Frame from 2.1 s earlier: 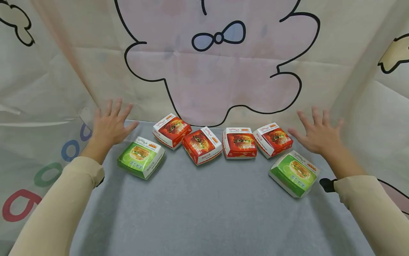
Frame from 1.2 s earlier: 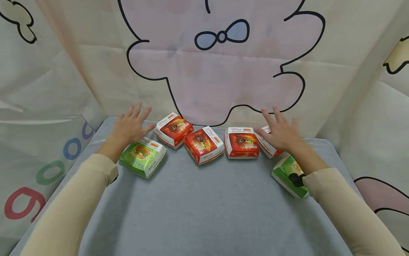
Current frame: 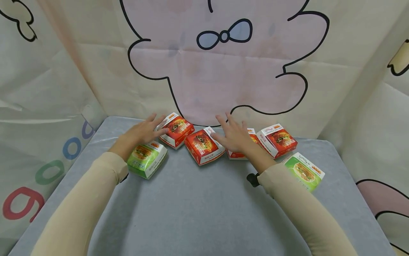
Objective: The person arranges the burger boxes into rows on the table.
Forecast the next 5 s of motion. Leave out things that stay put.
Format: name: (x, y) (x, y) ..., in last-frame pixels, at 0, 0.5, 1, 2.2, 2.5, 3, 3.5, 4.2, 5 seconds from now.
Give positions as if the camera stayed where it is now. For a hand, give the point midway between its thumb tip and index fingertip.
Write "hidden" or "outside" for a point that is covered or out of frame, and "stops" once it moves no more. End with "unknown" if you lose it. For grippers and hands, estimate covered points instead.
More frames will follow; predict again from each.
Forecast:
right hand: (216, 124) (201, 128) (191, 130) (180, 136) (181, 135) (182, 134) (182, 133) (182, 131) (179, 137)

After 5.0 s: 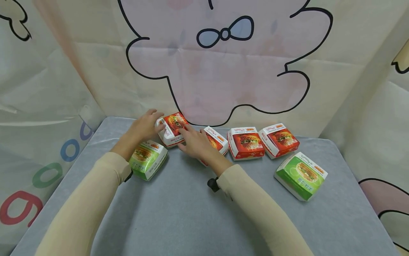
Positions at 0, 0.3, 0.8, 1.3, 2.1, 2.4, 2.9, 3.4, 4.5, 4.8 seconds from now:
right hand: (180, 138) (180, 137) (180, 137) (175, 140) (177, 141) (177, 140) (177, 140) (177, 139) (169, 156) (169, 161)

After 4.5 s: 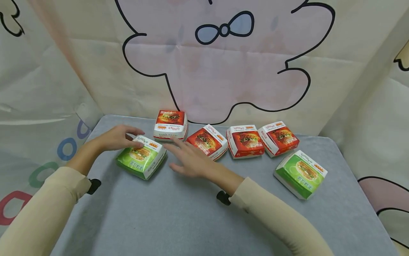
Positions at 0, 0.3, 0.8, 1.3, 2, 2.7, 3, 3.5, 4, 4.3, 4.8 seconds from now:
green burger box: (142, 157) (142, 159) (149, 162) (154, 165) (157, 166) (157, 167) (156, 166) (158, 166) stops
left hand: (146, 140) (148, 142) (154, 146) (161, 149) (164, 150) (164, 151) (164, 151) (165, 147) (167, 152) stops
right hand: (168, 156) (168, 160) (166, 166) (166, 165) (167, 166) (164, 170) (162, 173) (165, 172) (169, 169) stops

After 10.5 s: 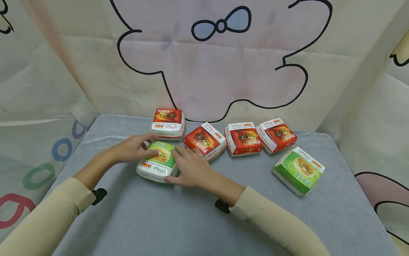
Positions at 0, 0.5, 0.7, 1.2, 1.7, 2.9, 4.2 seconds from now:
left hand: (161, 148) (159, 147) (159, 147) (159, 146) (159, 145) (174, 138) (198, 148)

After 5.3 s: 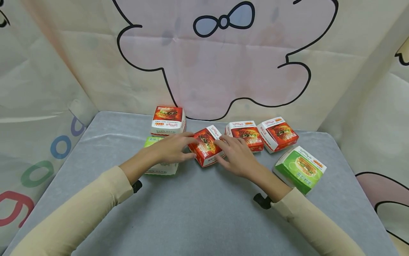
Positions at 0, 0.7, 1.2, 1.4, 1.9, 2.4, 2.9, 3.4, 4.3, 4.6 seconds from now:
red burger box: (206, 146) (207, 149) (206, 152) (207, 152) (207, 153) (208, 154) stops
left hand: (201, 150) (205, 154) (204, 156) (203, 156) (202, 155) (200, 155) (203, 156) (207, 159) stops

